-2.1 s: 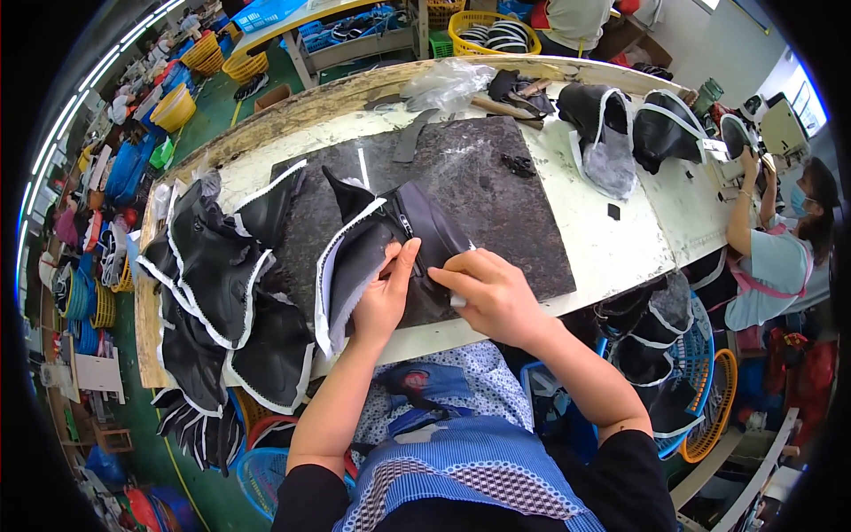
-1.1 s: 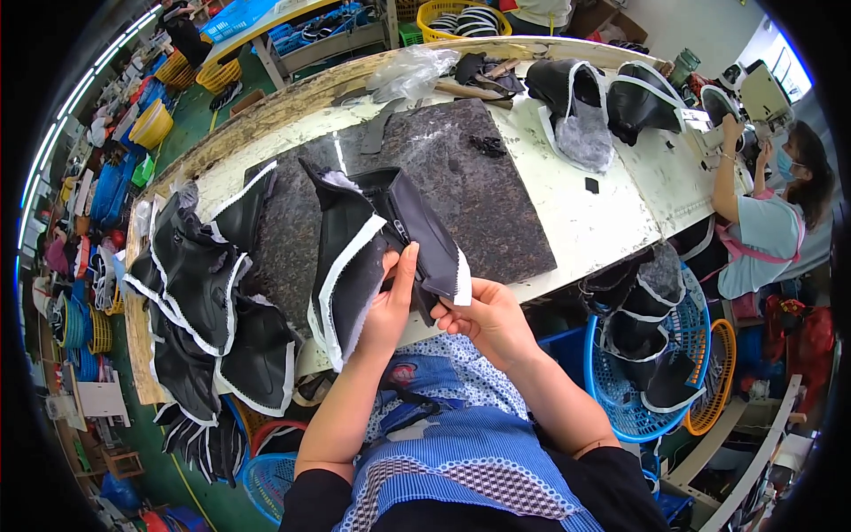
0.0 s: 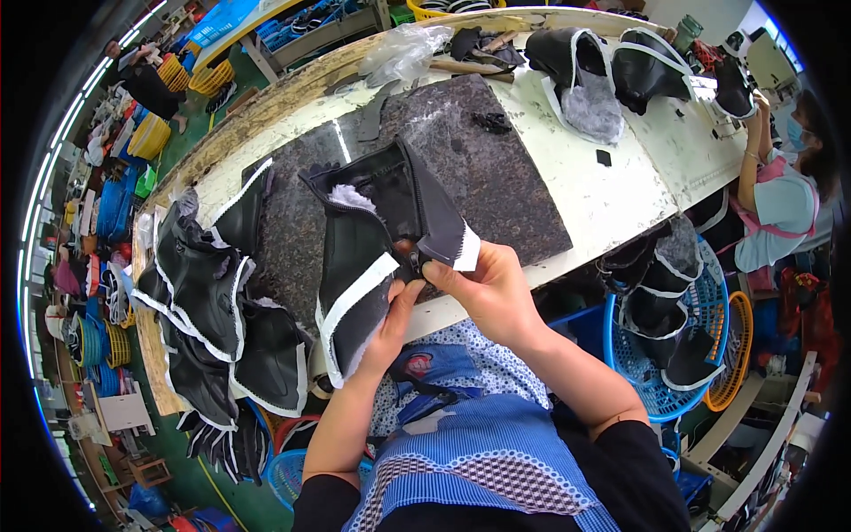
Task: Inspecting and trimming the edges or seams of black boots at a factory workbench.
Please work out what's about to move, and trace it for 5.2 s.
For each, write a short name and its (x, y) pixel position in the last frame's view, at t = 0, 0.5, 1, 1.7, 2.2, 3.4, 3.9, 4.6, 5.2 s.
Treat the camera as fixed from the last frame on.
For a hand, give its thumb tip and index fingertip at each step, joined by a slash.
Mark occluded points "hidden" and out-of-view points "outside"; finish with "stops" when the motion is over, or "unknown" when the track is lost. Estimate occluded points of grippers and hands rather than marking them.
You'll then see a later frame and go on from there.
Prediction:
black boot upper with white edging: (379, 246) (383, 236) (383, 256) (362, 236) (366, 250) (380, 268) (381, 275) (395, 292) (390, 327)
left hand: (413, 285)/(410, 273) (416, 275)/(415, 280) (423, 271)/(442, 265) (434, 260)/(428, 245) (438, 274)/(428, 262) (448, 327)/(454, 308) unknown
right hand: (429, 269)/(417, 252) (436, 266)/(429, 254) (458, 266)/(456, 265) (445, 251)/(428, 231) (444, 262)/(441, 251) (460, 290)/(460, 280) (464, 315)/(460, 304) (486, 277)/(484, 272) (453, 270)/(462, 245)

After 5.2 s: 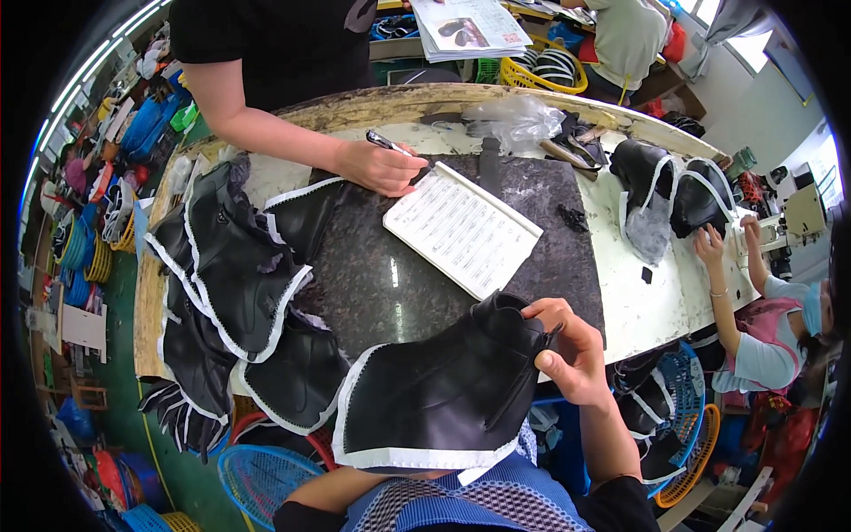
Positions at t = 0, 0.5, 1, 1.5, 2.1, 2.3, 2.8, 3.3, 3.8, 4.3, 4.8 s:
black boot upper with white edging: (445, 386) (448, 386) (443, 334) (422, 291) (415, 288) (429, 320) (467, 341) (462, 339) (454, 335) (442, 331) (436, 332)
left hand: (458, 439)/(464, 421) (451, 440)/(455, 421) (439, 386)/(433, 361) (419, 343)/(412, 321) (415, 338)/(409, 313) (421, 369)/(423, 338) (468, 403)/(487, 375) (479, 405)/(485, 388) (485, 410)/(492, 392) (465, 411)/(467, 394) (462, 410)/(465, 392)
right hand: (533, 359)/(539, 337) (527, 365)/(542, 348) (517, 286)/(518, 290) (478, 222)/(472, 233) (473, 215)/(469, 227) (505, 264)/(501, 260) (574, 312)/(580, 307) (512, 377)/(521, 372) (503, 391)/(506, 383) (483, 399)/(491, 391) (483, 394)/(489, 388)

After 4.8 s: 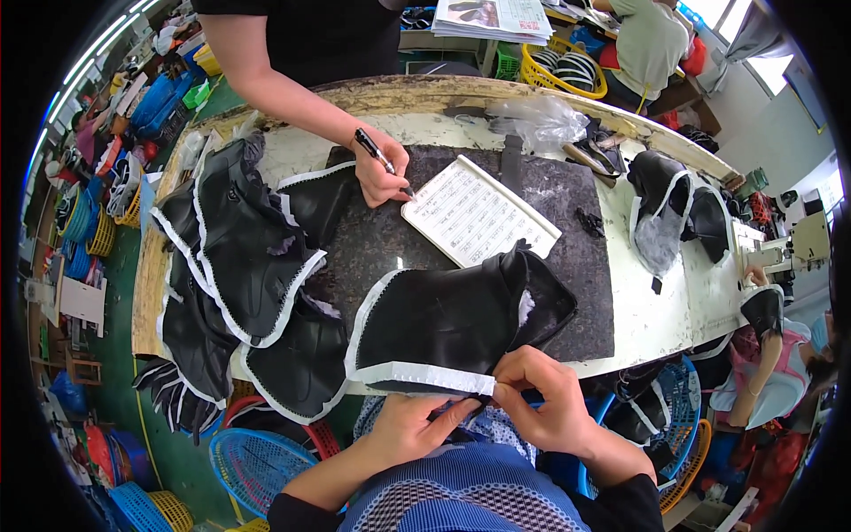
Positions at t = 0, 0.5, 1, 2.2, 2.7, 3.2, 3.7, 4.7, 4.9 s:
black boot upper with white edging: (452, 326) (454, 318) (471, 318) (464, 313) (470, 362) (469, 338) (484, 340) (711, 287) (679, 229)
left hand: (473, 407)/(476, 388) (470, 405)/(474, 387) (421, 392)/(416, 386) (469, 386)/(469, 374) (447, 413)/(457, 388) (416, 397)/(432, 370) (460, 402)/(469, 380) (533, 449)/(538, 440) (462, 403)/(463, 384)
right hand: (496, 392)/(503, 386) (494, 393)/(500, 388) (481, 397)/(491, 391) (497, 371)/(503, 366) (549, 321)/(565, 305) (526, 326)/(550, 292) (556, 363)/(525, 367) (706, 302)/(705, 296) (693, 240)/(690, 237)

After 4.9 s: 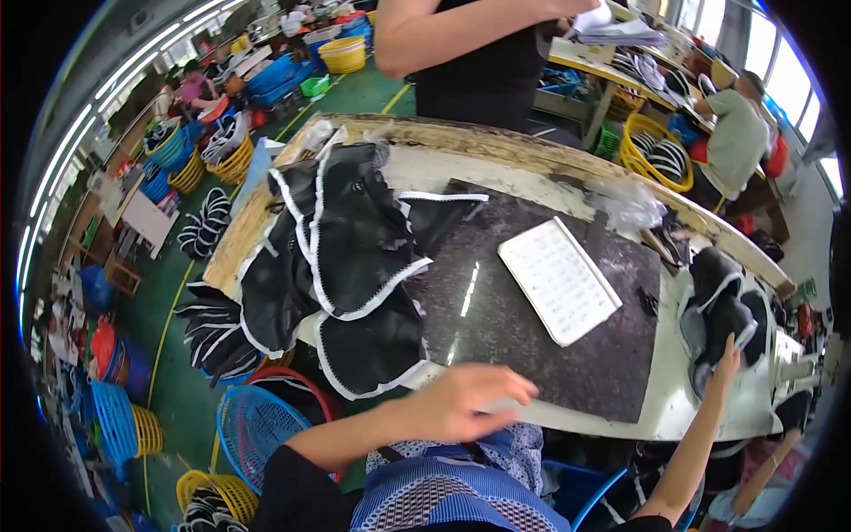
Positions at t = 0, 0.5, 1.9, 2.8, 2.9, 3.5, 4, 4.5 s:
black boot upper with white edging: (362, 237) (352, 236) (405, 296) (405, 296) (405, 296) (394, 283) (369, 283) (362, 281)
small black zipper slider: hidden hidden hidden hidden (537, 396) (518, 359) (461, 343) (387, 318)
left hand: (508, 414)/(515, 397) (319, 259)/(316, 236) (533, 385)/(529, 371) (525, 391)/(542, 404) (527, 388)/(545, 401) (438, 330)/(427, 331) (380, 337)/(374, 342) (368, 363)/(409, 387)
right hand: (734, 338)/(733, 336) (688, 344)/(689, 336) (547, 391)/(542, 374) (529, 412)/(539, 387) (538, 406)/(544, 385) (528, 355)/(516, 356) (418, 369)/(417, 360) (385, 329)/(380, 334)

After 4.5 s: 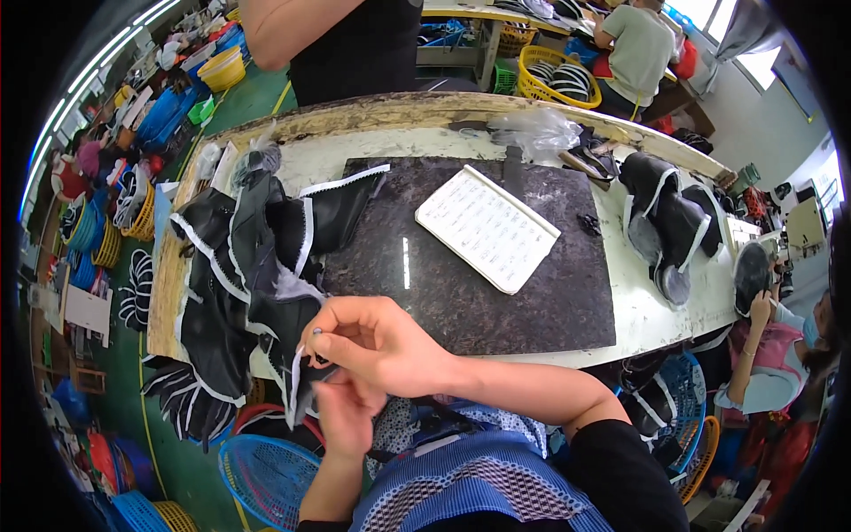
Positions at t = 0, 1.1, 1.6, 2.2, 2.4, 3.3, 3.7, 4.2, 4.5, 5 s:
black boot upper with white edging: (286, 299) (368, 309) (372, 313) (356, 309) (357, 310) (205, 283) (354, 339) (411, 340) (417, 344) (432, 353)
small black zipper slider: (316, 334) (460, 332) (449, 335) hidden hidden hidden hidden hidden hidden hidden
left hand: (319, 383)/(370, 392) (430, 321)/(437, 323) (438, 324)/(443, 325) (439, 339)/(440, 333) (436, 355)/(435, 341) (295, 518)/(278, 445) (319, 362)/(294, 311) (446, 341)/(438, 357) (450, 340)/(434, 357) (483, 344)/(473, 349)
right hand: (319, 345)/(316, 352) (470, 337)/(468, 326) (463, 339)/(459, 328) (453, 336)/(447, 321) (442, 344)/(439, 327) (399, 312)/(424, 232) (478, 332)/(473, 324) (468, 369)/(462, 331) (494, 376)/(475, 363) (490, 376)/(482, 371)

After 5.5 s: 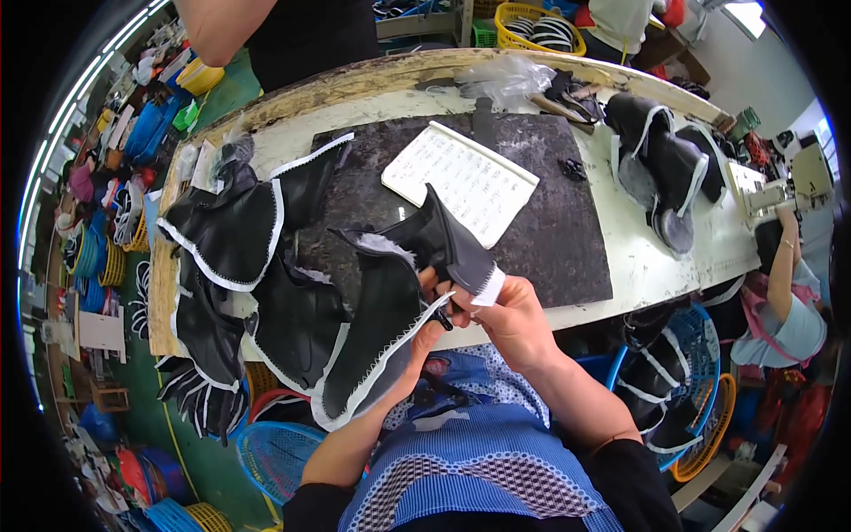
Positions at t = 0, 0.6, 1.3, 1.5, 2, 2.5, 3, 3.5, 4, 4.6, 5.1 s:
black boot upper with white edging: (396, 303) (399, 300) (405, 297) (404, 300) (387, 302) (386, 310) (387, 305) (390, 326) (396, 332) (398, 327) (586, 302)
left hand: (440, 323)/(426, 276) (445, 319)/(444, 283) (447, 311)/(446, 304) (447, 314)/(445, 308) (432, 340)/(425, 328) (427, 348)/(427, 335) (422, 350)/(434, 336) (449, 348)/(448, 315) (430, 382)/(439, 360) (419, 393)/(429, 372) (516, 391)/(532, 379)
right hand: (459, 295)/(450, 295) (457, 309)/(442, 294) (470, 315)/(464, 302) (469, 320)/(467, 295) (450, 325)/(457, 313) (448, 336)/(447, 326) (457, 316)/(456, 306) (459, 337)/(464, 327) (461, 302)/(469, 255) (480, 269)/(496, 236) (673, 321)/(650, 282)

